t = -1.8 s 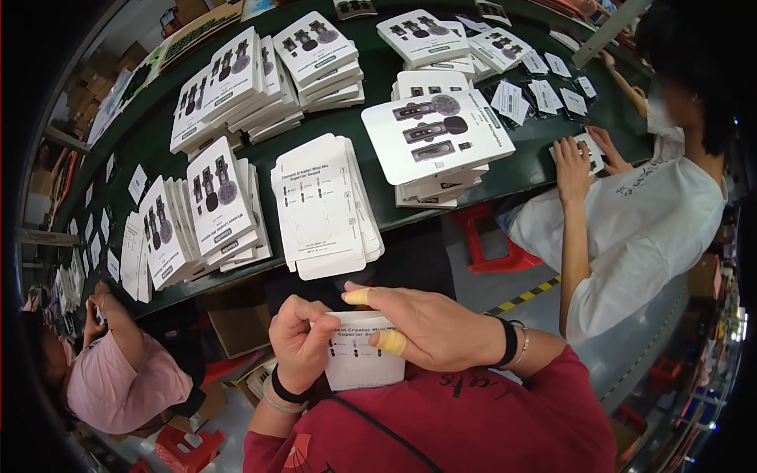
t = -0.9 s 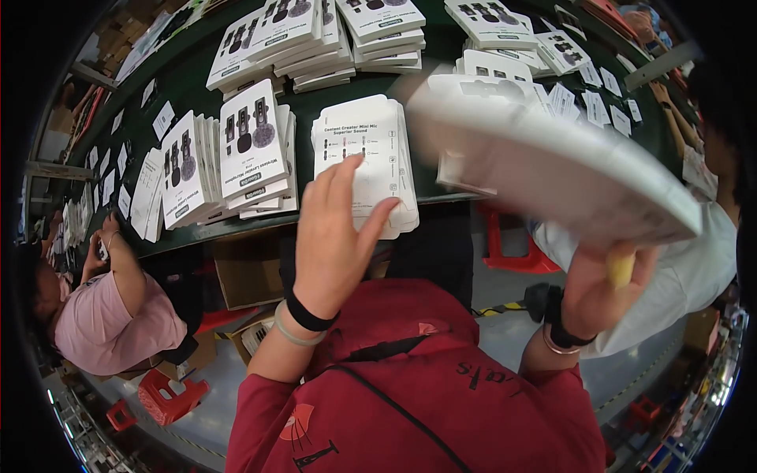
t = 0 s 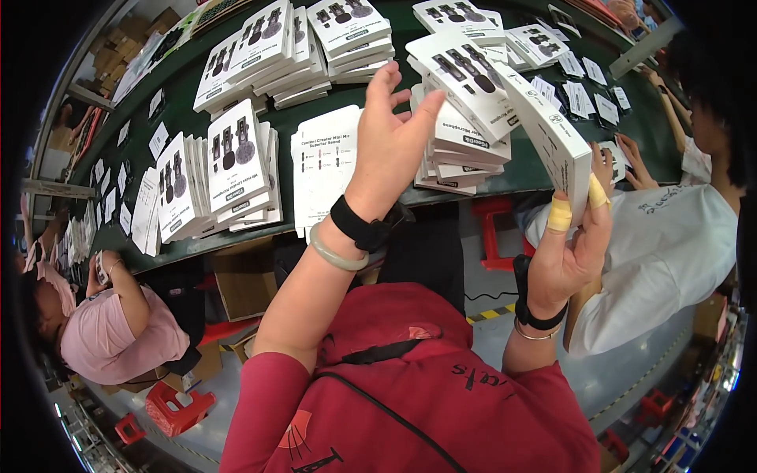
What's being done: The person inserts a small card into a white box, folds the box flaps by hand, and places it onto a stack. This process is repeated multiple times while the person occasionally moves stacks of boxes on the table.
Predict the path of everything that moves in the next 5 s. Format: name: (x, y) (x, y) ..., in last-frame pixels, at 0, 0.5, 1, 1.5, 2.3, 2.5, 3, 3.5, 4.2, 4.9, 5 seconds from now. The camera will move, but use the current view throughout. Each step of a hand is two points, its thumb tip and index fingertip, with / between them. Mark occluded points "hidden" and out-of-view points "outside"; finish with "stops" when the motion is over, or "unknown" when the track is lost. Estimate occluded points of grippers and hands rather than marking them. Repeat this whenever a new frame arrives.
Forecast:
white microphone box: (546, 132) (590, 133) (538, 69) (563, 97) (362, 155) (296, 155) (229, 156) stops
white microphone box: (467, 80) (476, 80) (473, 96) (477, 103) stops
white microphone box: (328, 168) (328, 168) (328, 168) (328, 168) (323, 180) (346, 240) (280, 308) (276, 299) (329, 313) (336, 321) (335, 320)
left hand: (440, 96)/(395, 68) (470, 109)/(425, 71) (460, 116)/(433, 84) (458, 132)/(429, 95) (332, 190)/(287, 157) (318, 200)/(299, 177) (253, 307)/(262, 296) (264, 301)/(270, 294) (324, 351)/(354, 299) (325, 328)/(320, 290) (315, 320)/(305, 282)
right hand: (557, 194)/(585, 175) (586, 200)/(614, 188) (574, 133)/(565, 109) (595, 162)/(588, 135) (406, 225)/(402, 184) (360, 214)/(328, 181) (255, 186)/(227, 175) (289, 261)/(276, 238) (347, 312)/(353, 293) (368, 313)/(368, 294) (368, 315)/(365, 291)

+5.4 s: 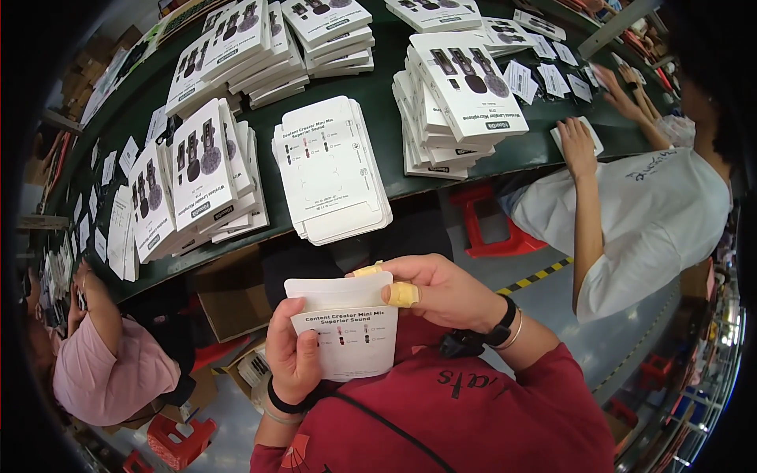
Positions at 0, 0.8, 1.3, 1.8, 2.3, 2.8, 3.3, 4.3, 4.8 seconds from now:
white microphone box: (344, 331) (346, 339) (344, 342) (332, 352) (134, 197) (143, 199) stops
white microphone box: (331, 168) (331, 168) (331, 168) (331, 168) (331, 168) (331, 168) (325, 170) (319, 198) (344, 263)
left hand: (310, 337)/(290, 296) (301, 317)/(288, 286) (315, 305)/(314, 300) (322, 332)/(312, 309) (134, 257)/(116, 242) (145, 252)/(126, 236) (315, 221)/(286, 202) (295, 223)/(303, 200) (338, 308)/(341, 268)
right hand: (385, 285)/(352, 267) (366, 319)/(340, 301) (366, 309)/(352, 300) (376, 328)/(357, 318) (375, 284)/(356, 281) (380, 268)/(361, 266) (377, 230)/(352, 206) (380, 272)/(358, 254) (362, 262)/(367, 231)

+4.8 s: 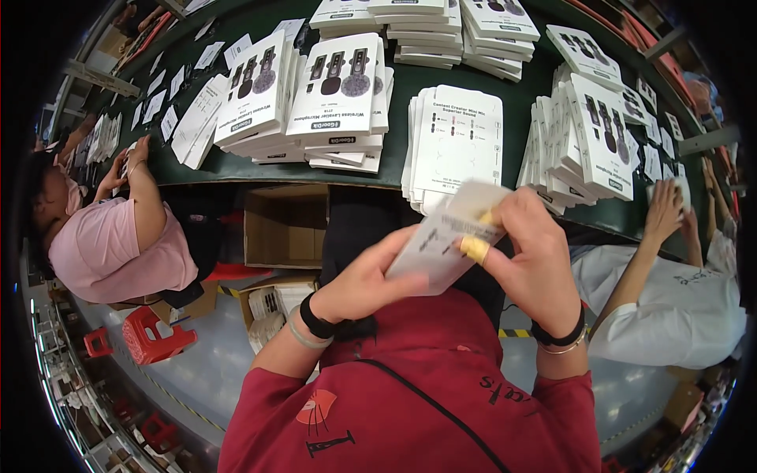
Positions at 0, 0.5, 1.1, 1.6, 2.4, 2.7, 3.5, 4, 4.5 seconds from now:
white microphone box: (447, 240) (430, 296) (433, 287) (434, 296) (424, 317) (418, 318) (407, 326) (382, 82) (336, 83)
left hand: (423, 279)/(437, 243) (403, 311)/(443, 268) (409, 325)/(442, 280) (411, 295)/(409, 250) (406, 298)/(401, 253) (406, 289)/(415, 248) (409, 304)/(390, 290) (195, 269)/(191, 219) (353, 215)/(362, 200)
right hand: (469, 246)/(488, 221) (465, 285)/(474, 271) (469, 293)/(479, 278) (492, 282)/(497, 248) (468, 304)/(453, 283) (454, 300)/(445, 281) (452, 316)/(449, 295) (445, 161)/(426, 110) (377, 146)/(359, 109)

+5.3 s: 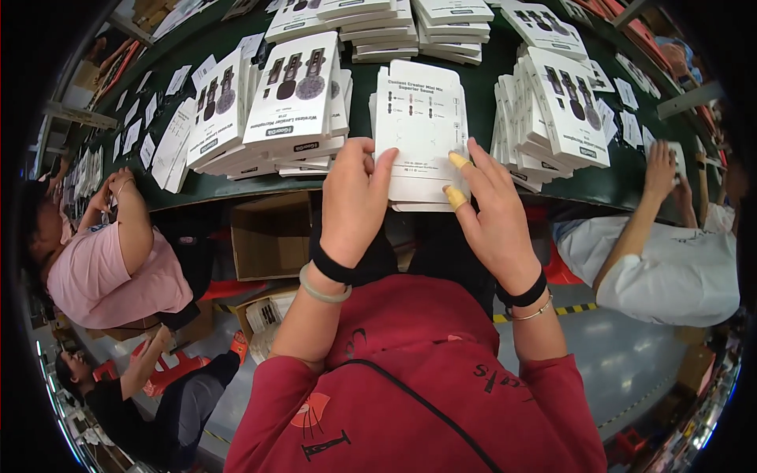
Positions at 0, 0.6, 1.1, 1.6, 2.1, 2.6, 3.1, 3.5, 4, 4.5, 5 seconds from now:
white microphone box: (423, 132) (410, 246) (399, 293) (400, 298) (405, 304) (395, 313) (396, 318) (398, 314) (408, 309) (417, 315) (440, 303)
left hand: (393, 154)/(370, 142) (378, 286)/(382, 238) (386, 341)/(433, 281) (374, 298)/(369, 253) (373, 292)/(372, 263) (363, 277)/(363, 251) (375, 271)/(367, 267) (370, 267)/(356, 273) (376, 215)/(382, 222) (403, 171)/(373, 140) (413, 148)/(371, 117)
right hand: (457, 192)/(460, 156) (442, 232)/(452, 205) (446, 292)/(460, 275) (442, 300)/(441, 269) (441, 267)/(415, 246) (424, 297)/(406, 271) (424, 280)/(419, 283) (427, 303)/(430, 293) (453, 304)/(450, 281) (471, 316)/(462, 290) (507, 310)/(499, 285)

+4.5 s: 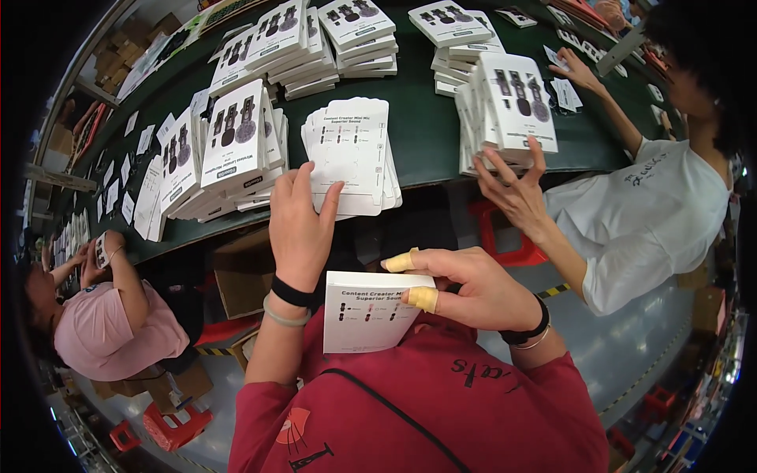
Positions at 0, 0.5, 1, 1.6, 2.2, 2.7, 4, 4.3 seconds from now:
white microphone box: (373, 312) (394, 299) (413, 212) (441, 136) (436, 135) (436, 158) hidden hidden
white microphone box: (352, 156) (351, 157) (362, 144) (348, 154) (350, 175) (358, 185) (386, 203) (374, 230)
white microphone box: (450, 22) (450, 22) (450, 22) (450, 22) (450, 22) (418, 58) (427, 111) (427, 111)
left hand: (336, 186)/(307, 166) (347, 165)/(308, 146) (355, 151)/(320, 134) (326, 158)/(307, 146) (309, 183)/(307, 168) (317, 190)/(316, 174) (342, 225)/(339, 206) (352, 276)/(358, 231)
right hand: (410, 299)/(398, 277) (444, 287)/(432, 266) (469, 229)/(460, 191) (455, 179)/(453, 151) (427, 129)/(416, 107) (415, 106)/(409, 84) (423, 202)/(427, 161) (394, 221)/(400, 198)

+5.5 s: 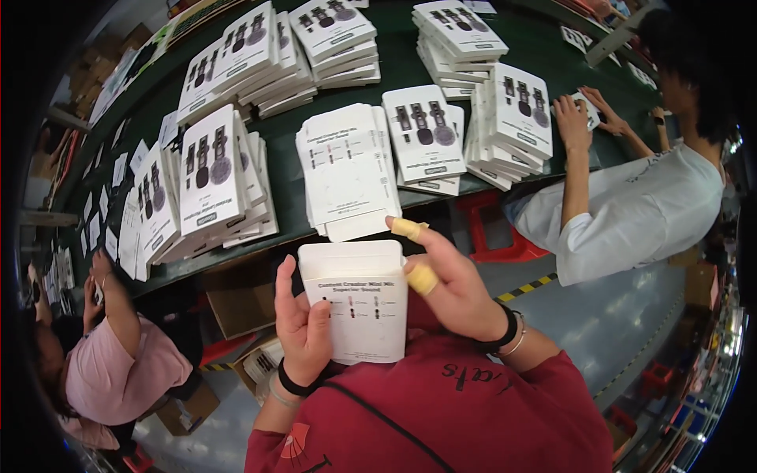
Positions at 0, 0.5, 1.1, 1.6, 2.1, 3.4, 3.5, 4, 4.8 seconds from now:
white microphone box: (357, 307) (361, 322) (360, 326) (364, 325) (453, 118) (430, 129) stops
white microphone box: (349, 170) (349, 170) (349, 170) (349, 170) (347, 171) (364, 293) (361, 297) (368, 303) (374, 321)
left hand: (323, 302)/(305, 262) (334, 308)/(313, 270) (336, 285)/(335, 278) (345, 299)/(335, 301) (342, 213)/(302, 184) (355, 332)/(383, 268) (355, 336)/(392, 272) (346, 301)/(343, 265) (348, 302)/(335, 269)
right hand: (399, 273)/(380, 244) (384, 293)/(362, 276) (382, 294)/(364, 281) (386, 311)/(374, 280) (482, 171)/(483, 137) (386, 277)/(394, 255) (396, 282)/(403, 261) (399, 289)/(396, 265) (397, 298)/(373, 278)

